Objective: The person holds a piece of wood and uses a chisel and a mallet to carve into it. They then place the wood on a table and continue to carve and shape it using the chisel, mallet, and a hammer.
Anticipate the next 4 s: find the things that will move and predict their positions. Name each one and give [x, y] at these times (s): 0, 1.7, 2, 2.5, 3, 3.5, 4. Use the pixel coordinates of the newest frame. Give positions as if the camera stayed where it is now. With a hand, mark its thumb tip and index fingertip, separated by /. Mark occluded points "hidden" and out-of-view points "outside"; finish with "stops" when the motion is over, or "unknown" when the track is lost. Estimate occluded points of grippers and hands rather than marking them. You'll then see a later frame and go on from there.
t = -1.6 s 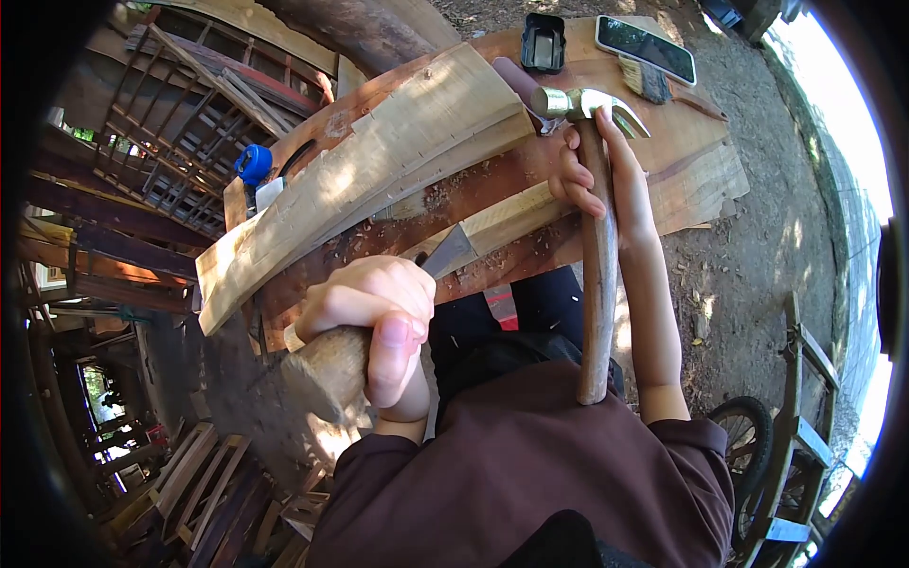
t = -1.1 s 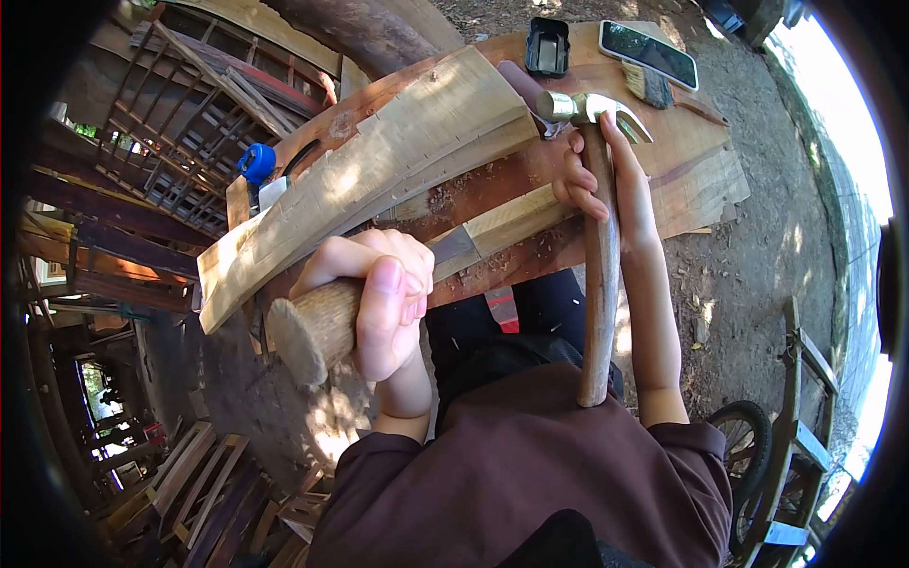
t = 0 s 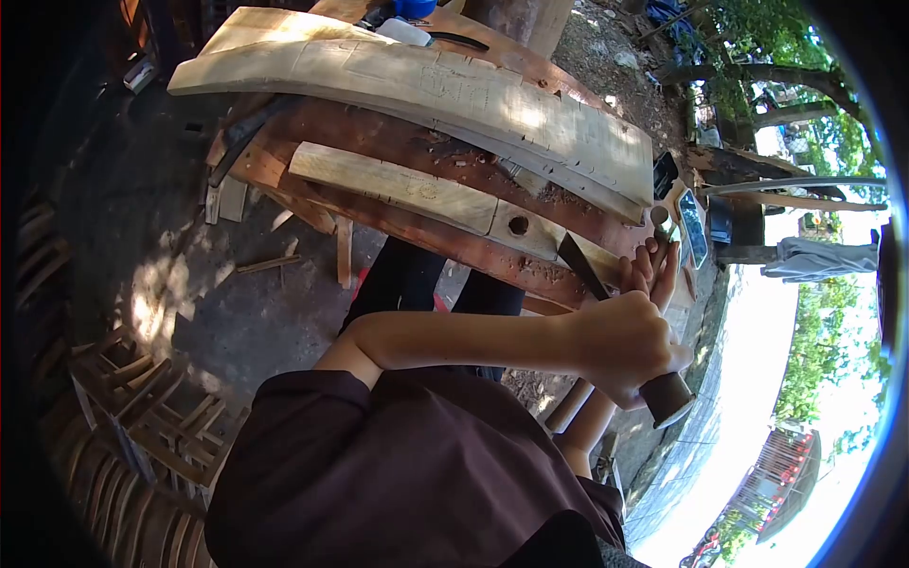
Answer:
claw hammer with wooden handle: [625, 312] [729, 414] [732, 454] [755, 449] [762, 452] [752, 439] [732, 420]
wood-handled chisel: [618, 327] [639, 286] [639, 279] stops
left hand: [633, 387]/[657, 364] [682, 339]/[674, 315] [683, 331]/[675, 307] [686, 320]/[677, 300] [684, 326]/[678, 301] [685, 318]/[677, 296] [681, 328]/[676, 301]
right hand: [681, 247]/[655, 237] [791, 464]/[787, 400] [768, 480]/[783, 445] [794, 488]/[812, 420] [805, 504]/[819, 445] [774, 517]/[795, 445] [772, 450]/[795, 404]

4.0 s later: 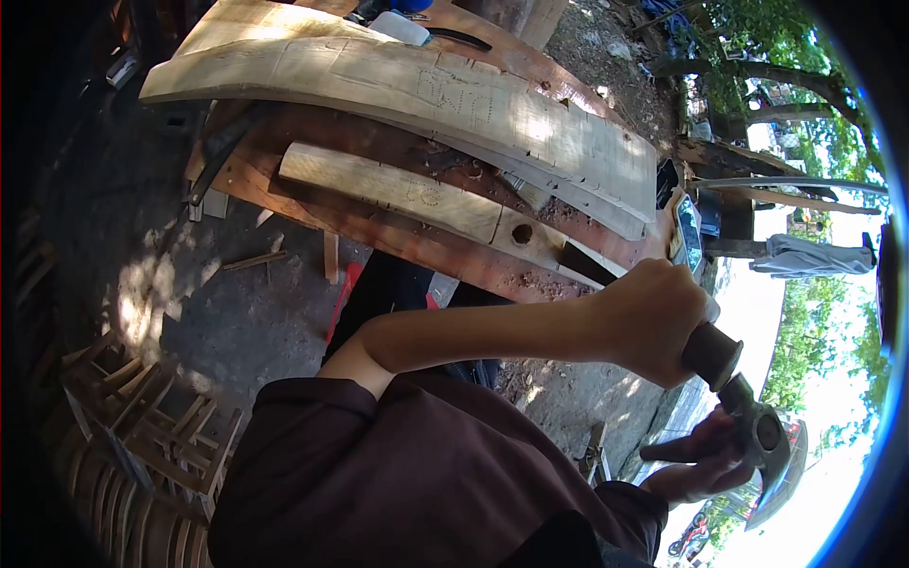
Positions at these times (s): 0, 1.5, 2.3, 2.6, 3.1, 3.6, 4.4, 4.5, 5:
claw hammer with wooden handle: [721, 443] [700, 421] [722, 435] [721, 437] [667, 357] [668, 340] stops
wood-handled chisel: [643, 302] [646, 300] [646, 299] [654, 287] [604, 275] [411, 314] [577, 417] [585, 412] [650, 335]
left hand: [681, 360]/[678, 334] [680, 355]/[680, 334] [686, 350]/[680, 326] [696, 327]/[693, 312] [624, 235]/[576, 263] [281, 305]/[302, 335] [618, 489]/[633, 444] [613, 475]/[670, 403] [347, 260]/[328, 183]
right hand: [756, 476]/[781, 430] [699, 421]/[701, 389] [751, 436]/[753, 420] [756, 457]/[748, 408] [664, 324]/[680, 315] [664, 320]/[678, 306] [554, 396]/[569, 373] [552, 386]/[562, 373] [637, 343]/[635, 334]

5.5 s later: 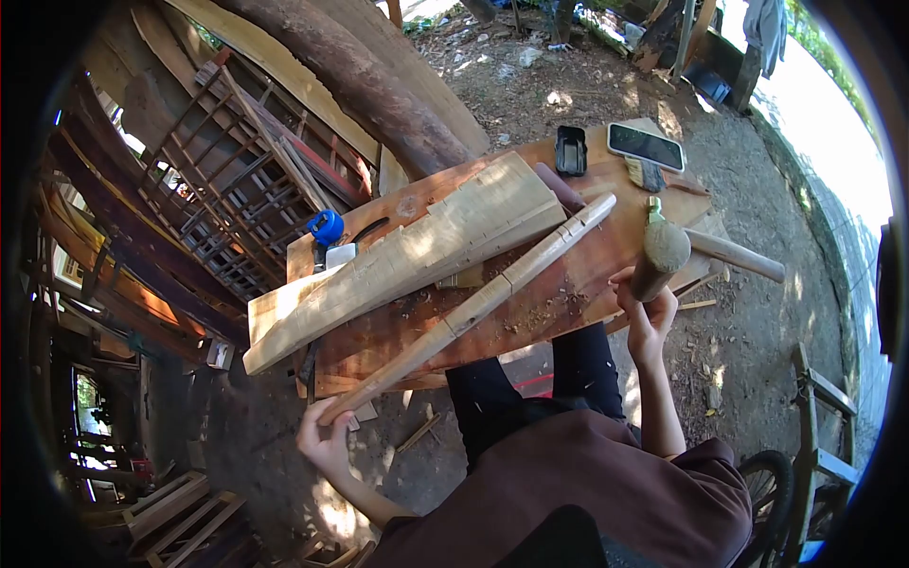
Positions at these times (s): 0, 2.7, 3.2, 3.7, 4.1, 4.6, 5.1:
claw hammer with wooden handle: [710, 246] [710, 246] [710, 246] [710, 246] [712, 245] [715, 256] [728, 163]
wood-handled chisel: [653, 273] hidden [490, 201] [473, 213] [473, 207] [464, 209] [464, 220]
narrow wood piece with knot hole: [472, 312] hidden [411, 138] [398, 151] [413, 150] [472, 115] [484, 115]

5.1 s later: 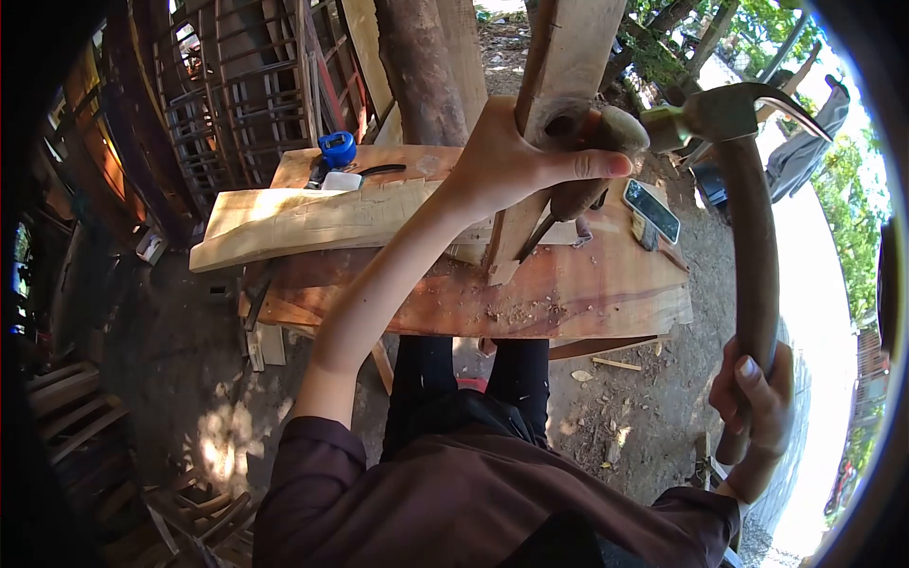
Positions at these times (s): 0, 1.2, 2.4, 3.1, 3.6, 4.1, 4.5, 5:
claw hammer with wooden handle: [754, 248] [816, 234] [733, 258] [824, 258] [831, 255] [781, 249] [749, 271] [712, 264]
wood-handled chisel: [572, 195] [587, 204] [584, 200] [582, 206] [579, 205] [578, 206] [576, 207] [581, 214]
narrow wood piece with knot hole: [558, 121] [574, 137] [555, 130] [551, 130] [547, 127] [550, 130] [543, 122] [556, 130]
left hand: [626, 179]/[599, 139] [636, 196]/[608, 152] [613, 185]/[595, 156] [607, 189]/[592, 163] [601, 186]/[586, 162] [603, 190]/[587, 169] [602, 194]/[583, 158] [606, 210]/[589, 179]
right hand: [747, 353]/[732, 363] [786, 354]/[772, 332] [711, 349]/[711, 354] [784, 338]/[757, 346] [785, 333]/[755, 346] [752, 345]/[733, 352] [727, 366]/[711, 377] [699, 352]/[701, 362]

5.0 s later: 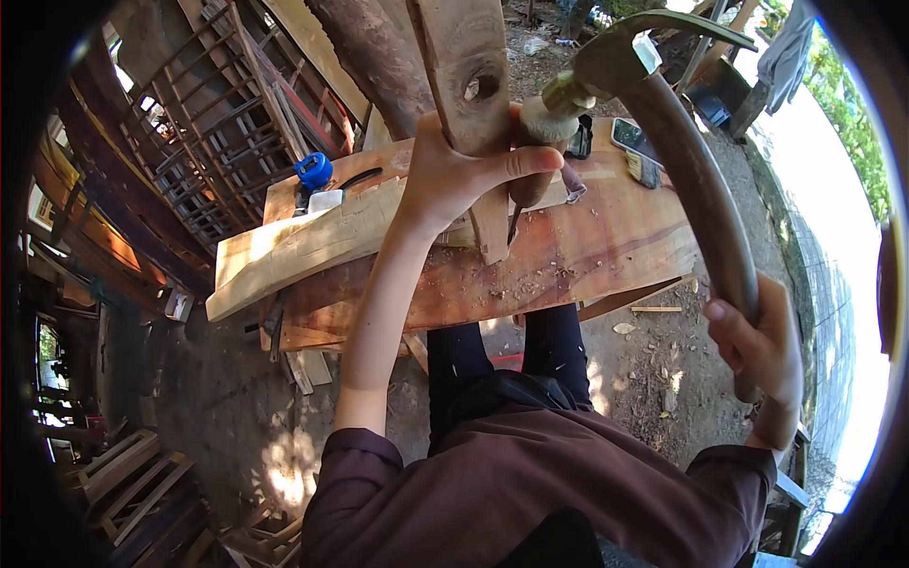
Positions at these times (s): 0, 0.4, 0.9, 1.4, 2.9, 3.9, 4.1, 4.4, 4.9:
claw hammer with wooden handle: [704, 192] [734, 173] [750, 157] [689, 203] [695, 243] stops
wood-handled chisel: [533, 173] [533, 171] [534, 175] [510, 176] [603, 217] [576, 202] [575, 201] [540, 175] [524, 182]
narrow wood piece with knot hole: [476, 94] [478, 89] [484, 89] [430, 98] [481, 125] [473, 132] [460, 130] [452, 109] [438, 110]
left hand: [556, 161]/[533, 132] [556, 157]/[531, 132] [558, 161]/[531, 137] [524, 160]/[509, 123] [501, 137]/[504, 149] [494, 151]/[504, 148] [489, 146]/[499, 140] [506, 161]/[507, 143] [531, 200]/[522, 148]
right hand: [708, 300]/[717, 309] [727, 300]/[723, 306] [731, 284]/[727, 297] [697, 258]/[716, 262] [612, 205]/[610, 173] [565, 183]/[567, 149] [560, 183]/[558, 149] [531, 170]/[543, 125] [613, 181]/[620, 146]

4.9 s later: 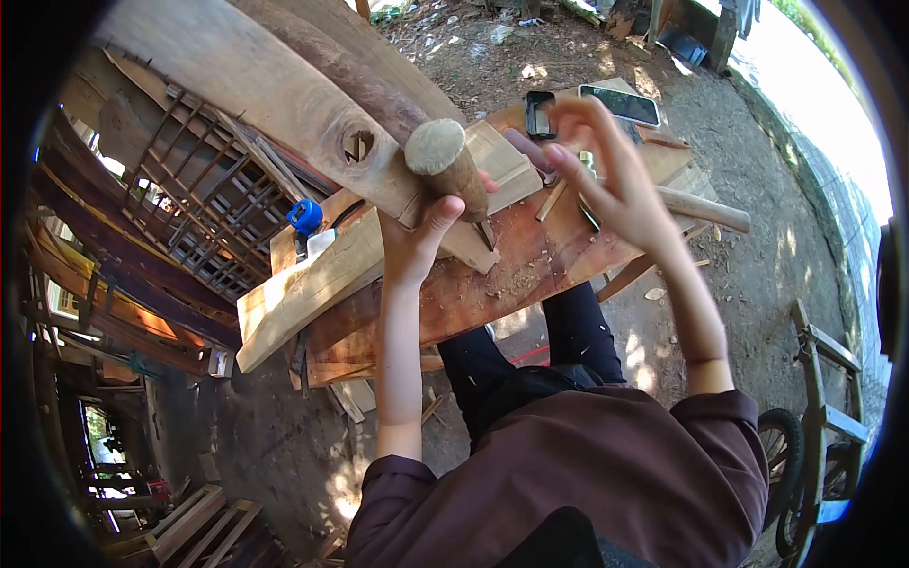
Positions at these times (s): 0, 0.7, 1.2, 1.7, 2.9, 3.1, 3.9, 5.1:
claw hammer with wooden handle: [668, 200] [659, 194] [637, 156] [640, 188] [654, 204] stops
wood-handled chisel: [460, 187] [480, 181] [501, 179] [506, 191] [470, 219] [460, 207] [544, 180] [551, 160]
narrow wood piece with knot hole: [358, 148] [396, 131] [435, 120] [450, 116] [322, 189] [319, 190] [350, 212] [353, 187]
left hand: [466, 205]/[454, 153] [486, 195]/[475, 150] [511, 197]/[500, 179] [522, 210]/[509, 189] [466, 232]/[466, 191] [462, 234]/[422, 179] [385, 243]/[377, 156] [311, 197]/[392, 155]
right hand: [549, 159]/[556, 118] [621, 201]/[635, 184] [647, 114]/[631, 168] [630, 171]/[630, 217] [565, 228]/[562, 153] [459, 231]/[457, 177] [503, 193]/[520, 128] [512, 164]/[535, 108]

